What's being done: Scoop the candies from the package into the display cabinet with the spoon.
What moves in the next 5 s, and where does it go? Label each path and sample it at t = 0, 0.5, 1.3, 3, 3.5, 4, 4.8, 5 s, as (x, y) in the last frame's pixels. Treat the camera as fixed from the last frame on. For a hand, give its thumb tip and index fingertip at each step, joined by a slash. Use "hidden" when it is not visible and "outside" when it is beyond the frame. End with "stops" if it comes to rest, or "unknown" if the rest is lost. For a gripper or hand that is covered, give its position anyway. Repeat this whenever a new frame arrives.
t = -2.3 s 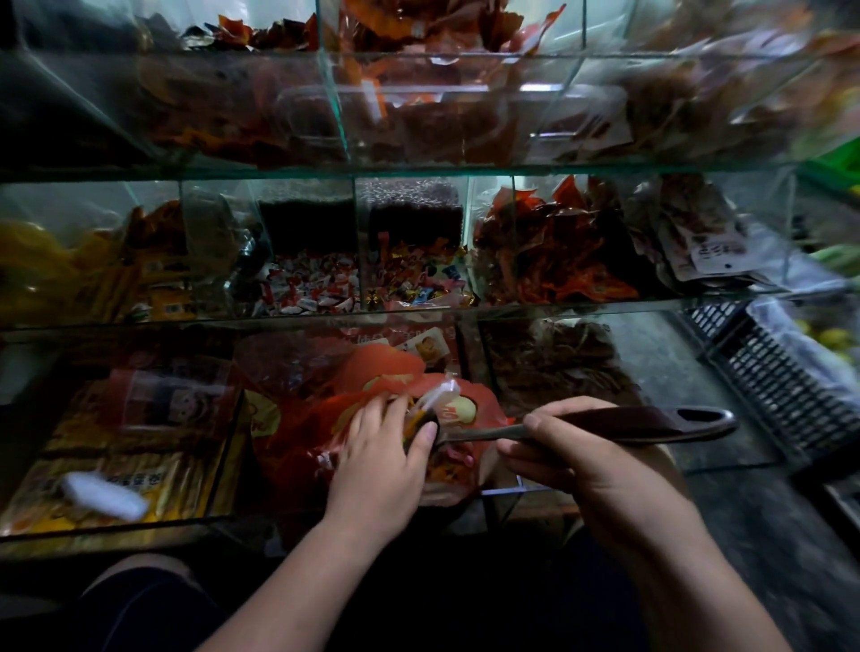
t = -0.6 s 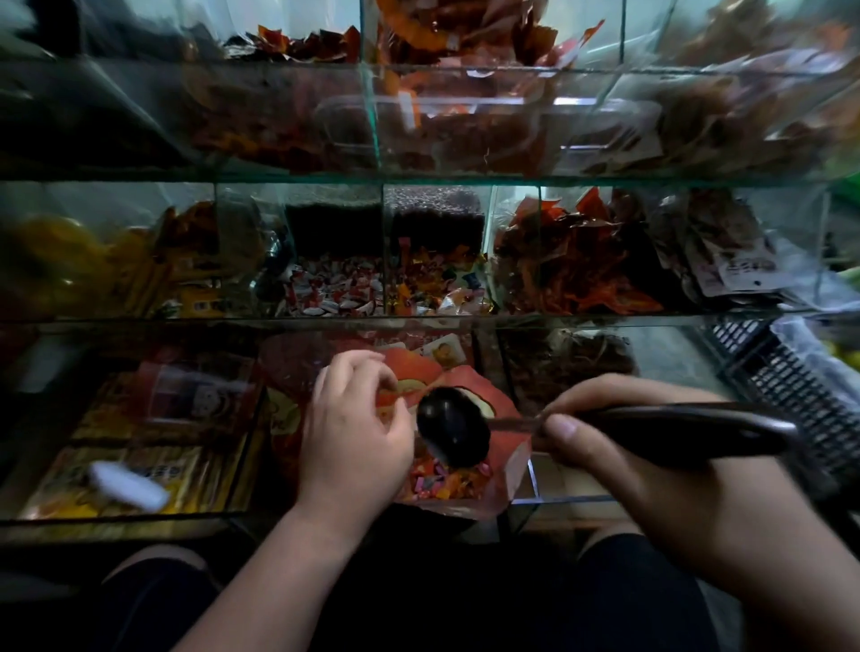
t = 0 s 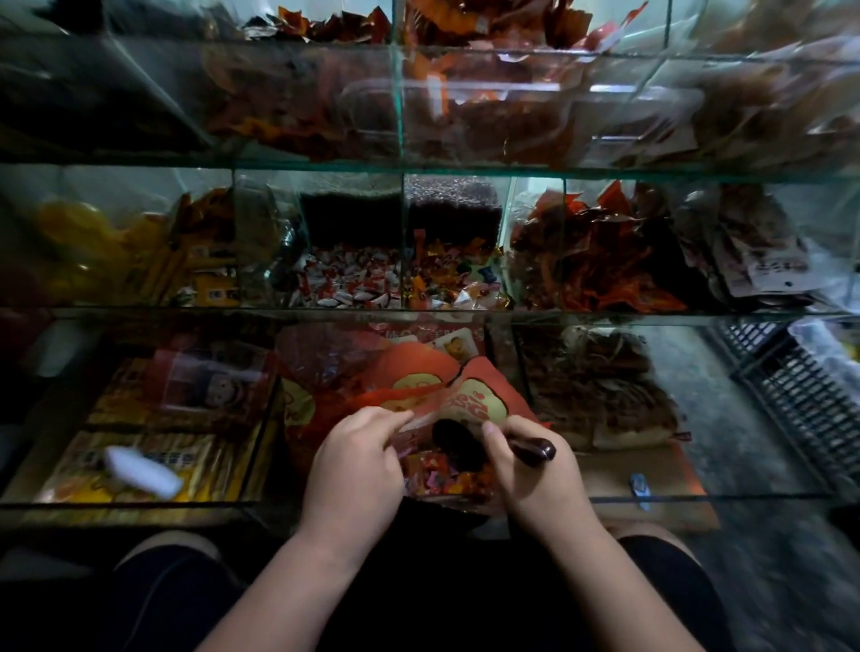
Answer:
metal ladle spoon with dark handle: (497, 442) (512, 448) (570, 448) (540, 308) (530, 377) (519, 454) (495, 454) (491, 451)
red candy package: (454, 437) (450, 437) (462, 445) (466, 438) (462, 459) (457, 443) stops
left hand: (377, 448)/(407, 411) (376, 446)/(406, 406) (421, 441)/(414, 415) (438, 318)/(428, 293) (374, 436)/(402, 437) (386, 395)/(387, 389) (375, 421)/(381, 410) (379, 423)/(386, 413)
right hand: (483, 425)/(486, 454) (510, 407)/(500, 443) (578, 430)/(579, 426) (511, 305)/(512, 306) unknown

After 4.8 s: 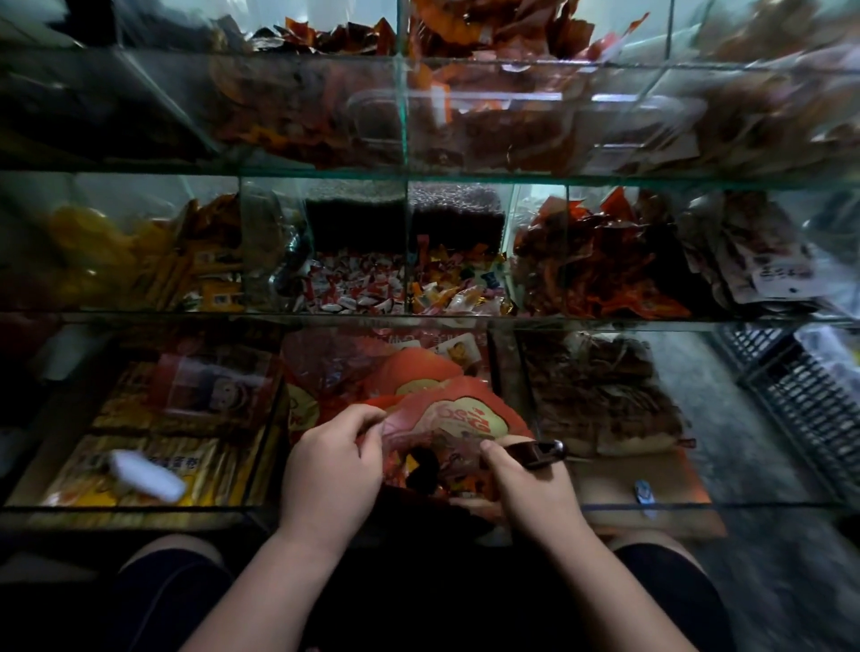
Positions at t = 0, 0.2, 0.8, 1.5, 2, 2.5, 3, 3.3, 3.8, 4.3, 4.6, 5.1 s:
metal ladle spoon with dark handle: (497, 460) (494, 457) (574, 444) (639, 445) (673, 441) (703, 406) (535, 277) (576, 305) (611, 449) (575, 451) (489, 457) (503, 457)
red candy package: (450, 446) (454, 449) (472, 459) (476, 458) (476, 458) (476, 458) (476, 458) (476, 458) (481, 469) (463, 448) (459, 441) (451, 463)
scoop of red and pink wrapped candies: hidden hidden (469, 454) (467, 447) (481, 438) (498, 394) hidden hidden hidden hidden hidden hidden
left hand: (377, 426)/(383, 415) (381, 429)/(389, 419) (472, 454)/(459, 425) (459, 434)/(450, 410) (480, 425)/(471, 398) (500, 387)/(488, 357) (470, 255)/(450, 222) (450, 308)/(450, 292) (447, 440)/(449, 426) (419, 442)/(435, 416) (457, 476)/(452, 398) (368, 450)/(380, 426)
right hand: (479, 441)/(472, 454) (473, 444)/(473, 453) (608, 397)/(575, 423) (665, 390)/(628, 421) (711, 383)/(683, 424) (770, 352)/(714, 394) (523, 266)/(518, 270) (565, 297)/(557, 302) (598, 408)/(592, 428) (543, 421)/(556, 465) (471, 449)/(491, 461) (512, 426)/(503, 442)

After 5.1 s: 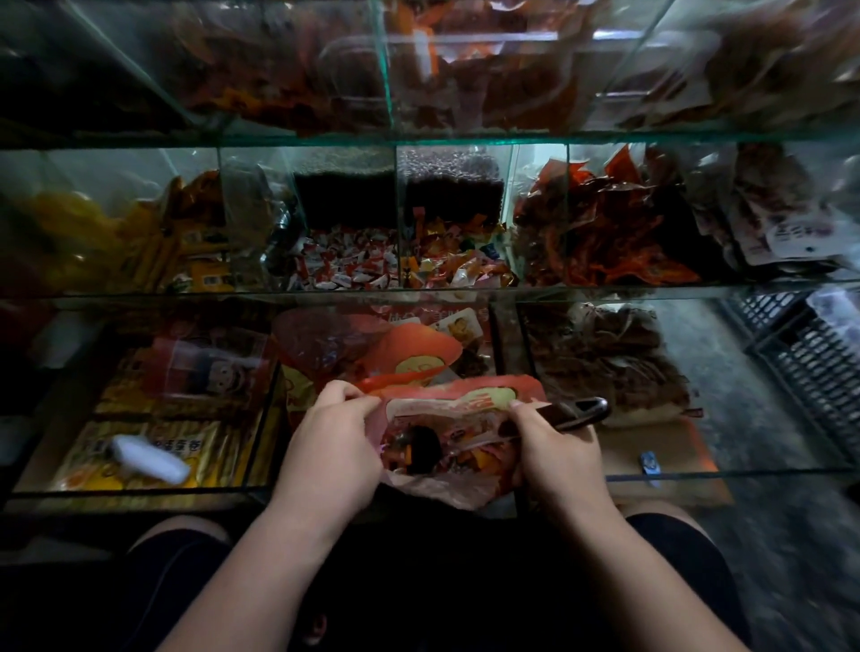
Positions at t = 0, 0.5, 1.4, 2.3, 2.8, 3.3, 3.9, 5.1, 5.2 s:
metal ladle spoon with dark handle: (504, 432) (488, 431) (628, 411) (522, 277) (529, 351) (538, 448) (499, 438) (544, 434) (556, 433)
red candy package: (450, 438) (451, 433) (466, 427) (466, 427) (479, 436) (463, 432) (456, 425) (451, 426) (450, 428)
scoop of red and pink wrapped candies: hidden (415, 451) (455, 399) hidden hidden hidden hidden hidden hidden
left hand: (365, 428)/(377, 404) (362, 426)/(382, 382) (468, 400)/(435, 363) (456, 259)/(424, 237) (423, 405)/(436, 404) (406, 385)/(434, 383) (455, 464)/(432, 370) (389, 403)/(405, 360) (401, 412)/(417, 368)
right hand: (513, 400)/(504, 416) (487, 404)/(488, 434) (657, 366)/(639, 397) (504, 276)/(501, 273) unknown

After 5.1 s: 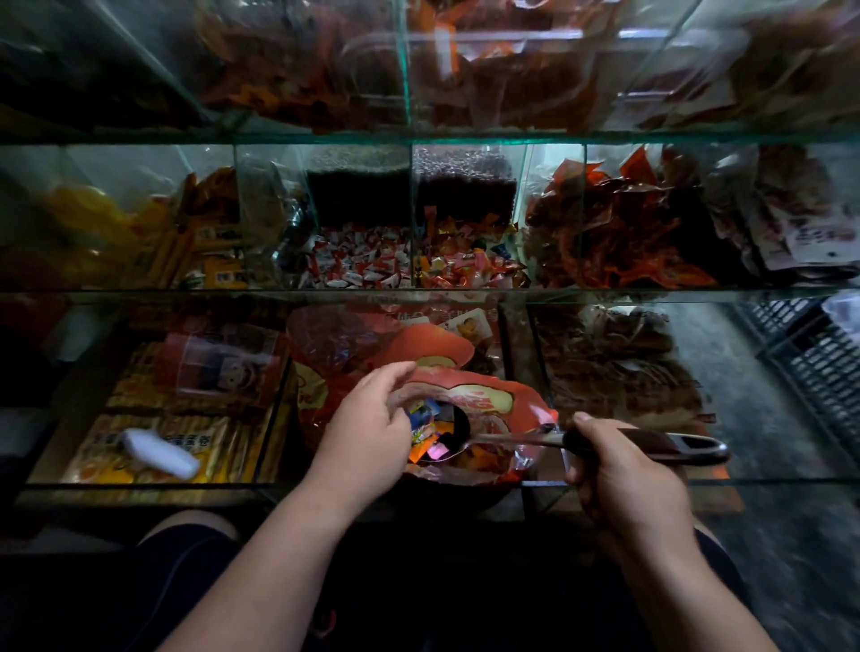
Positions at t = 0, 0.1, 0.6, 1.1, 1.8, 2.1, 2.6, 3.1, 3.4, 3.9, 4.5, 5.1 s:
metal ladle spoon with dark handle: (558, 438) (570, 437) (605, 445) (643, 436) (633, 293) (512, 286) (515, 361) (519, 452) (473, 432) (475, 436) (535, 432) (628, 416)
red candy package: (464, 428) (462, 430) (469, 434) (469, 434) (469, 434) (469, 434) (476, 440) (468, 433) (463, 424) (466, 422) (462, 433) (474, 437)
scoop of multicolored wrapped candies: (429, 433) (439, 429) (454, 439) (463, 421) hidden hidden hidden hidden hidden hidden hidden hidden
scoop of orange wrapped candies: hidden hidden hidden hidden hidden hidden hidden hidden hidden hidden (411, 445) (481, 410)
left hand: (400, 404)/(416, 360) (412, 412)/(428, 369) (419, 421)/(431, 390) (472, 414)/(466, 374) (497, 258)/(491, 231) (473, 279)/(466, 256) (420, 415)/(405, 417) (395, 382)/(382, 393) (403, 388)/(384, 402) (389, 424)/(388, 440) (382, 407)/(384, 394) (495, 423)/(478, 391)
right hand: (581, 411)/(566, 437) (594, 405)/(577, 430) (632, 395)/(614, 430) (681, 377)/(649, 416) (666, 263)/(639, 279) (496, 301)/(497, 298) unknown

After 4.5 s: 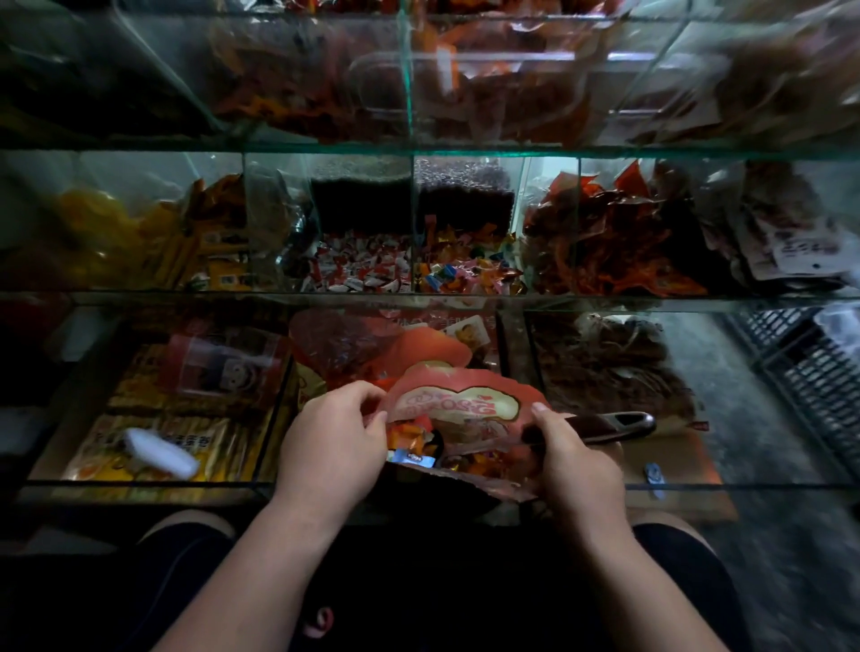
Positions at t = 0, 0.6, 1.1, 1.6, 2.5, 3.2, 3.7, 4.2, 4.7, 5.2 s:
metal ladle spoon with dark handle: (531, 433) (619, 415) (663, 407) (633, 284) (657, 383) (656, 414) (477, 434) (492, 427) (519, 429) (591, 423)
red candy package: (460, 433) (471, 437) (471, 437) (471, 437) (485, 438) (479, 435) (469, 415) (459, 426) (462, 430) (471, 433)
scoop of orange wrapped candies: (410, 444) (479, 411) (477, 408) (496, 227) hidden hidden hidden hidden hidden hidden
scoop of blue wrapped candies: hidden hidden hidden (424, 455) (424, 455) (424, 455) (417, 455) (411, 455) (407, 449) (454, 423)
left hand: (383, 407)/(384, 394) (492, 424)/(476, 394) (495, 405)/(476, 362) (502, 230)/(492, 194) (464, 404)/(467, 406) (395, 401)/(396, 394) (414, 408)/(422, 399) (375, 447)/(396, 384) (368, 448)/(389, 388) (472, 431)/(444, 396)
right hand: (536, 402)/(523, 433) (638, 349)/(603, 392) (718, 339)/(650, 388) (674, 258)/(635, 271) (711, 348)/(664, 367) (692, 375)/(662, 384) (460, 428)/(470, 434) (477, 402)/(485, 434) (522, 395)/(513, 417) (589, 398)/(594, 411)

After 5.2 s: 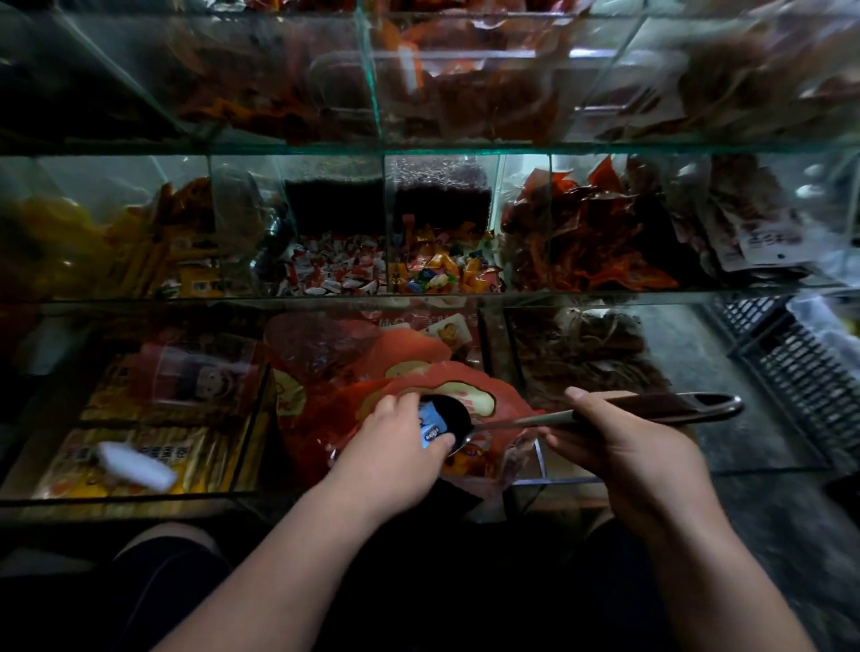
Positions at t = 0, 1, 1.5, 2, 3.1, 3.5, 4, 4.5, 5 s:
metal ladle spoon with dark handle: (564, 418) (564, 248) (571, 295) (524, 429) (509, 424) (556, 421) (604, 372) (468, 276) (557, 363)
scoop of blue wrapped candies: (430, 423) (459, 236) (459, 253) (459, 266) (459, 266) (459, 266) (459, 266) hidden hidden
scoop of blue and yellow wrapped candies: hidden hidden hidden hidden (393, 461) (400, 430) (420, 345) hidden hidden
left hand: (449, 431)/(421, 397) (421, 277)/(399, 239) (415, 331)/(406, 313) (348, 399)/(372, 394) (363, 403)/(382, 378) (416, 426)/(395, 378) (438, 337)/(412, 285) (402, 304)/(376, 248) (415, 336)/(392, 265)
right hand: (561, 394)/(567, 407) (552, 237)/(559, 236) (532, 280)/(525, 266) (499, 432)/(496, 425) (500, 404)/(498, 419) (554, 395)/(556, 407) (574, 361)/(589, 355) (459, 306)/(457, 289) (543, 341)/(527, 342)

